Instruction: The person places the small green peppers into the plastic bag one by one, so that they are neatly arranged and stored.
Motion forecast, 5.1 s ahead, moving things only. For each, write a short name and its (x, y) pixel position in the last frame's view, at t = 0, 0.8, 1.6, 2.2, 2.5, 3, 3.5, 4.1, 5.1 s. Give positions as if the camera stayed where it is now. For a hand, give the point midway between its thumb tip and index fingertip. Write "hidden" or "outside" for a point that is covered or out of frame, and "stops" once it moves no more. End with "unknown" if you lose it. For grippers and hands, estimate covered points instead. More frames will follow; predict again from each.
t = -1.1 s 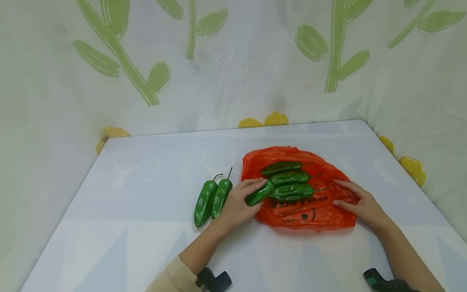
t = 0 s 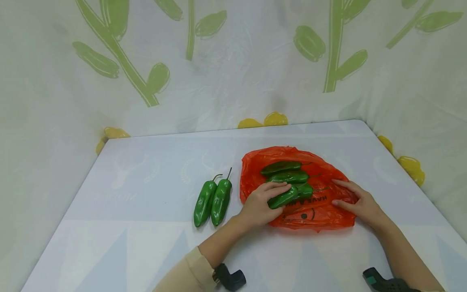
small green pepper: (282, 197) (306, 201) (306, 205) (306, 207) (308, 210) (299, 211) stops
left hand: (287, 197) (311, 200) (310, 206) (311, 207) (309, 205) (297, 199) (283, 196) (267, 195) (234, 193)

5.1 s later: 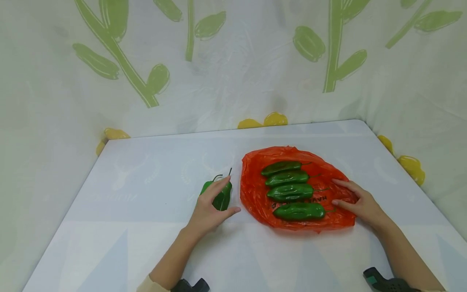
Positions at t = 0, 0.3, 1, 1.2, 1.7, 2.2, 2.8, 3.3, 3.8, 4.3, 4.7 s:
small green pepper: (207, 189) (207, 189) (207, 189) (205, 199) (204, 198) (202, 196) (203, 193) (207, 188) (218, 182) (230, 178) (239, 176)
left hand: (234, 194) (223, 192) (210, 191) (209, 191) (208, 193) (206, 190) (206, 189) (212, 182) (223, 178) (234, 173) (243, 172)

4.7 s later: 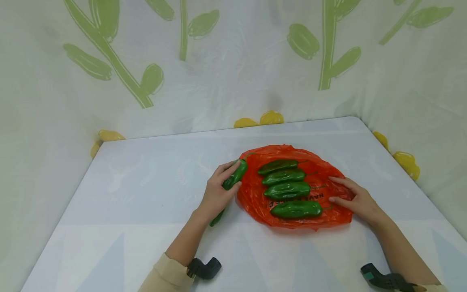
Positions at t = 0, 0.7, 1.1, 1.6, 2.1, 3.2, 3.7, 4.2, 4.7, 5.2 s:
small green pepper: (234, 176) (256, 171) (271, 172) (283, 173) (289, 175) (287, 179) (283, 182) stops
left hand: (239, 172) (262, 170) (274, 170) (286, 173) (291, 176) (290, 176) (279, 176) (270, 176) (254, 181) (233, 188)

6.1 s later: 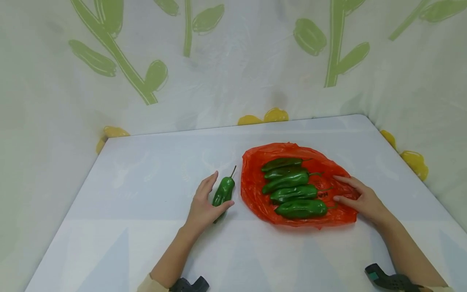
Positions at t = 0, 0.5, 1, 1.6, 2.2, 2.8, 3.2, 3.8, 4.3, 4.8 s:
small green pepper: (223, 195) (223, 194) (224, 191) (232, 187) (237, 185) (244, 181) (251, 181) (271, 179) (287, 183) (297, 186)
left hand: (224, 188) (228, 189) (228, 187) (235, 183) (242, 180) (249, 177) (257, 177) (274, 180) (288, 182) (299, 187)

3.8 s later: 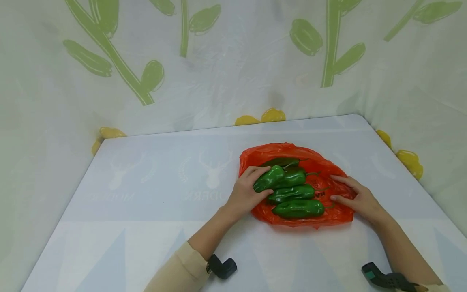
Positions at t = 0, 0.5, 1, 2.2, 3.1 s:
small green pepper: (268, 179) (283, 183) (294, 187) (296, 191) (298, 190)
left hand: (271, 180) (285, 182) (297, 186) stops
right hand: (330, 186) (330, 186) (330, 186) (334, 183) (343, 176)

